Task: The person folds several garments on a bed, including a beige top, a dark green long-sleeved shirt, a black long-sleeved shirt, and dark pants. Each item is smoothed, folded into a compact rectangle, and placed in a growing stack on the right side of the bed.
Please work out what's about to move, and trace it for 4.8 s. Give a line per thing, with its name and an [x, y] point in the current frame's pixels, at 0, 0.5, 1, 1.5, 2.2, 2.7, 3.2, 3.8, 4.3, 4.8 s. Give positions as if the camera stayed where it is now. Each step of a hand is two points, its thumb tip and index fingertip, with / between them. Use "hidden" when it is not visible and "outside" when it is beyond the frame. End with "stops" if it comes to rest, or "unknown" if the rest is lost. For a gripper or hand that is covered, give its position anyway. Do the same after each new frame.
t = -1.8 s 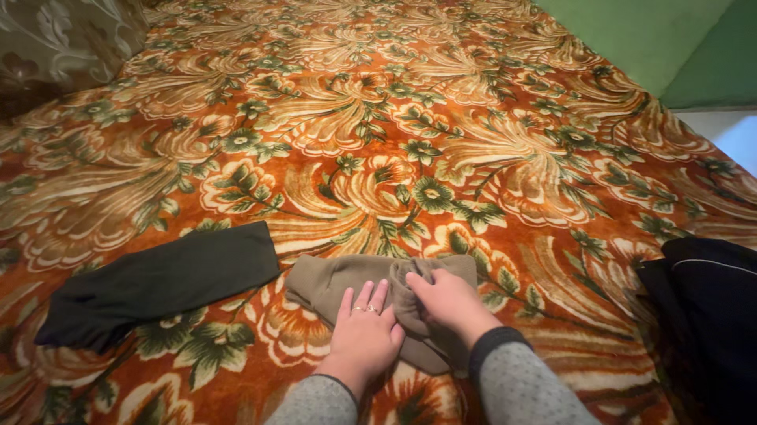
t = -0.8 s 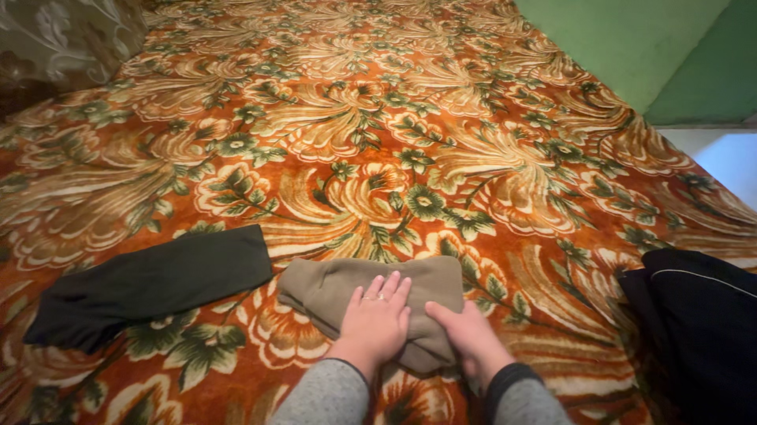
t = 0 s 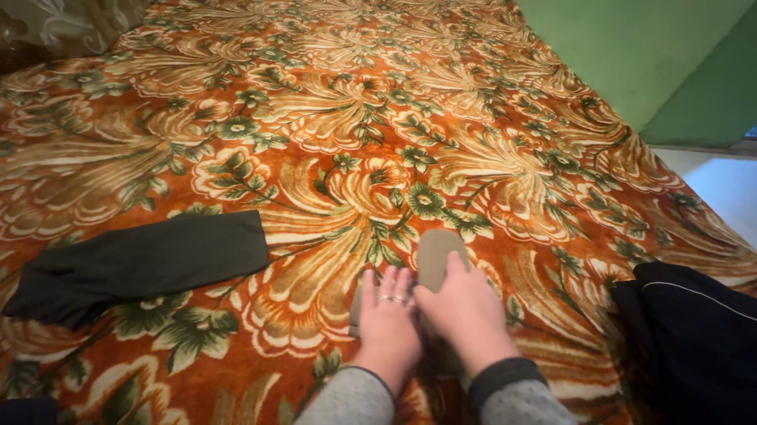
beige top: [428, 289] [396, 299] [384, 298] [368, 292] [399, 296] outside outside outside outside hidden
left hand: [416, 315]/[415, 286] [367, 266]/[368, 257] [376, 284]/[375, 266] [365, 275]/[365, 259] [375, 273]/[373, 288] [691, 258]/[636, 260] outside outside/[707, 329] [695, 305]/[662, 277] [312, 285]/[303, 266]
right hand: [419, 291]/[460, 250] [362, 301]/[368, 279] [383, 289]/[407, 251] [371, 288]/[401, 250] [420, 301]/[426, 295] outside outside outside outside [360, 286]/[355, 275]

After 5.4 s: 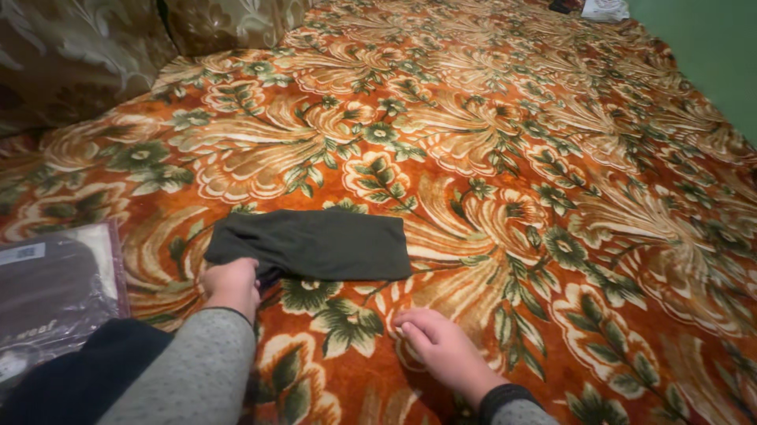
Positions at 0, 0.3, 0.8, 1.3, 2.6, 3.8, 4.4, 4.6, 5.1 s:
dark green long-sleeved shirt: [310, 244] [362, 194] [496, 293] [508, 348] [632, 222] [635, 198] [509, 314] [502, 315] [497, 328]
left hand: [257, 259]/[243, 264] [373, 185]/[368, 154] [560, 199]/[556, 237] [616, 281]/[622, 294] [712, 180]/outside outside [482, 374]/[455, 360] [447, 336]/[418, 326] [429, 346]/[425, 348]
right hand: [408, 329]/[401, 325] [454, 232]/[427, 234] [606, 285]/[575, 244] [639, 347]/[641, 338] outside outside [608, 422]/[651, 399] outside outside

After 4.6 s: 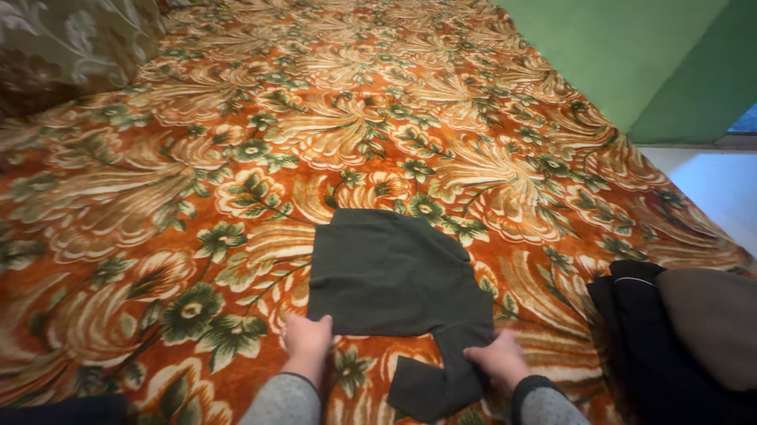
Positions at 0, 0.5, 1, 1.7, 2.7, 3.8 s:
dark green long-sleeved shirt: [396, 283] [394, 298] [392, 320] [386, 305] [393, 309] [389, 315]
left hand: [326, 319]/[300, 319] [316, 333]/[315, 336] [315, 373]/[318, 374] [293, 345]/[286, 338] [378, 360]/[386, 334] [351, 302]/[350, 278]
right hand: [469, 353]/[495, 342] [502, 332]/[498, 335] [521, 354]/[517, 359] [489, 304]/[490, 291] [502, 317]/[492, 313] [442, 281]/[430, 262]

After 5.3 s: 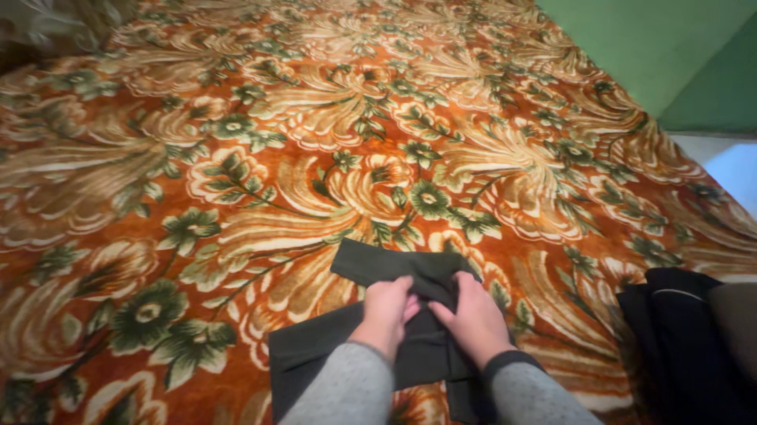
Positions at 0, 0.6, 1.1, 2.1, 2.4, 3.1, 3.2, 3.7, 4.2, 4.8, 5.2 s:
dark green long-sleeved shirt: [416, 331] [406, 337] [388, 347] [400, 348] [400, 346] [398, 346] [394, 351] [399, 356] [422, 362] [395, 356] [390, 354]
left hand: [412, 276]/[412, 280] [358, 291]/[348, 283] [330, 330]/[330, 325] [397, 353]/[377, 313] [395, 356]/[377, 310] [435, 399]/[425, 351] outside/[460, 386] [498, 421]/[495, 415] [397, 296]/[398, 293] [367, 312]/[390, 309] [301, 388]/[318, 387]
right hand: [441, 298]/[460, 271] [461, 327]/[482, 278] [428, 292]/[431, 267] [440, 317]/[457, 285] [435, 320]/[454, 287] [496, 354]/[519, 353] [496, 361]/[515, 363] [504, 359]/[508, 360] [531, 317]/[532, 294] [495, 344]/[504, 340] [500, 361]/[489, 348]

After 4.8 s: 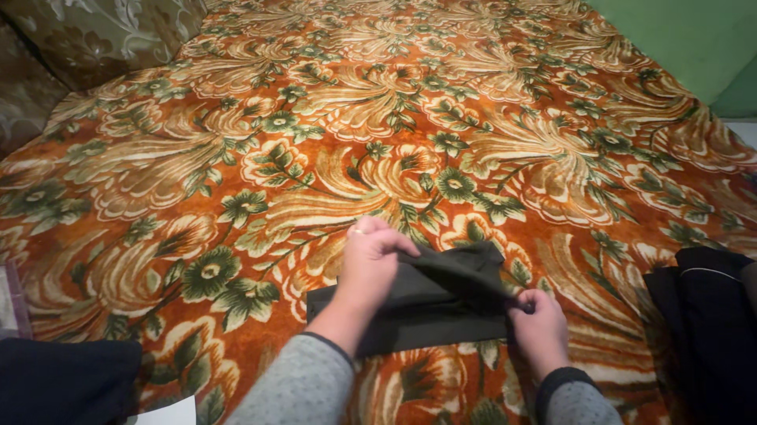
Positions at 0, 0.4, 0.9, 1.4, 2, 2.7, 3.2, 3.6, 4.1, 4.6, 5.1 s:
dark green long-sleeved shirt: [416, 305] [410, 305] [400, 305] [401, 313] [394, 301] [405, 299] [423, 300] [446, 277] [462, 290] [432, 282] [457, 276]
left hand: [392, 257]/[412, 254] [335, 323]/[350, 322] [364, 306]/[340, 294] [370, 304]/[370, 258] [348, 324]/[347, 282] [345, 300]/[313, 277] [338, 301]/[331, 305] [409, 271]/[399, 268] [401, 293]/[380, 295] [375, 267]/[356, 264] [485, 304]/[486, 284]
right hand: [511, 306]/[519, 304] [514, 319]/[504, 309] [469, 304]/[467, 285] [442, 319]/[436, 304] [439, 291]/[440, 280] [470, 286]/[479, 259] [365, 279]/[362, 264] [405, 257]/[396, 270] [429, 286]/[428, 268] [482, 281]/[473, 274] [477, 280]/[477, 273]

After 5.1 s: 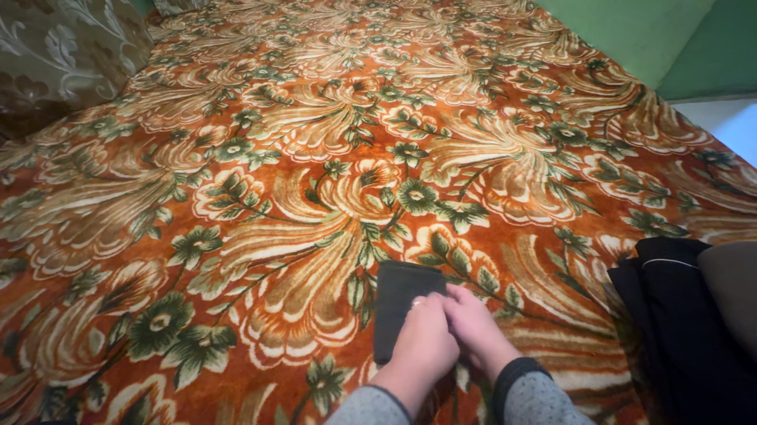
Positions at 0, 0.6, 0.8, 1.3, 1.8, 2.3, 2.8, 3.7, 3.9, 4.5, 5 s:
dark green long-sleeved shirt: [409, 307] [415, 301] [402, 308] [447, 300] outside outside outside stops
dark navy garment: outside outside outside outside outside outside outside outside [36, 422] [248, 358] [257, 314]
white paper card: outside outside outside outside outside outside outside outside [154, 262] [421, 311] hidden
left hand: [446, 330]/[446, 307] [433, 328]/[423, 293] [417, 324]/[400, 286] [437, 308]/[408, 297] outside outside [384, 330]/[357, 285] outside outside [315, 392]/[312, 348] [262, 337]/[252, 272]
right hand: [441, 299]/[443, 290] [387, 285]/[396, 263] [402, 287]/[400, 268] [467, 306]/[460, 310] outside outside [477, 291]/[470, 245] outside [135, 313]/[116, 328] [413, 355]/[414, 368] [408, 191]/[404, 185]

